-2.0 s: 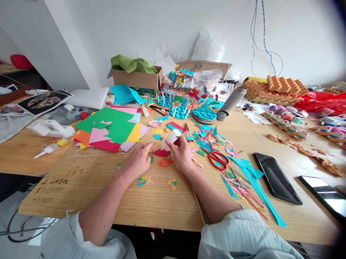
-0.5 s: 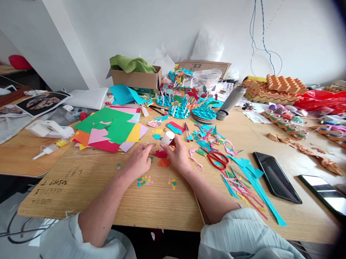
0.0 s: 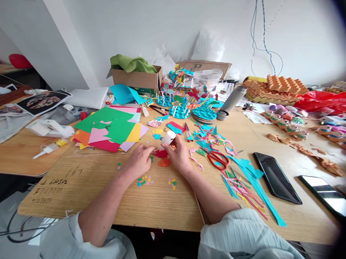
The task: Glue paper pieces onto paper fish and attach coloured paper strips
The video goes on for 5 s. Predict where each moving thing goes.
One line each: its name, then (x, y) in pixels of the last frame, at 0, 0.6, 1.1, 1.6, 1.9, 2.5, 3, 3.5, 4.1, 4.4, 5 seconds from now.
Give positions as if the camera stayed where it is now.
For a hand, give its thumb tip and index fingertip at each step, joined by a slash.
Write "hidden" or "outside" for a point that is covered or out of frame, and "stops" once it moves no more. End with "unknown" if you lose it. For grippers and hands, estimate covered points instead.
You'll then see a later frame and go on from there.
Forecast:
left hand: (145, 158)/(158, 149) (147, 159)/(161, 157) stops

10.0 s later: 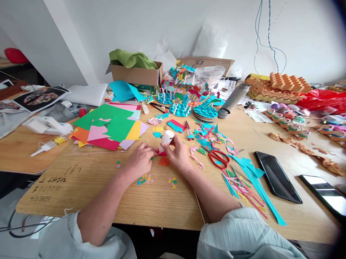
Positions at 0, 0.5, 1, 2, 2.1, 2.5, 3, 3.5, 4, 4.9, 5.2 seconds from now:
white glue bottle: (168, 138) (178, 135) (174, 137) (171, 138) (170, 138) (170, 138) (172, 137) (178, 135) (183, 134) (180, 135) (178, 135)
right hand: (162, 143)/(167, 143) (174, 135)/(176, 135) (167, 141)/(172, 140) (164, 143)/(169, 142) (164, 143)/(169, 142) (164, 144)/(170, 143) (166, 142)/(172, 142) (172, 136)/(175, 136) (180, 132)/(181, 132) (175, 134)/(178, 134) (171, 136)/(176, 137)

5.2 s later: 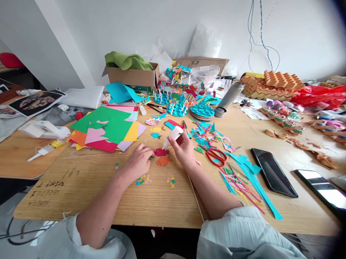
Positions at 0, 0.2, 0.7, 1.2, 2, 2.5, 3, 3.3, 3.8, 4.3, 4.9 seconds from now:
white glue bottle: (175, 135) (174, 135) (185, 130) (204, 159) (199, 156) (204, 158) (209, 160) stops
thin wooden skewer: (195, 194) (195, 194) (195, 194) (195, 194) (195, 194) (195, 194) (191, 195) (190, 208) (187, 119) (176, 131) (168, 127)
right hand: (168, 136)/(173, 137) (168, 137)/(172, 137) (187, 124)/(186, 127) (194, 147)/(196, 147) (197, 158)/(200, 156) (193, 158)/(199, 158) (187, 168)/(189, 173) (182, 162)/(181, 154) (171, 128)/(168, 133) (163, 141)/(163, 143) (161, 143)/(160, 147)

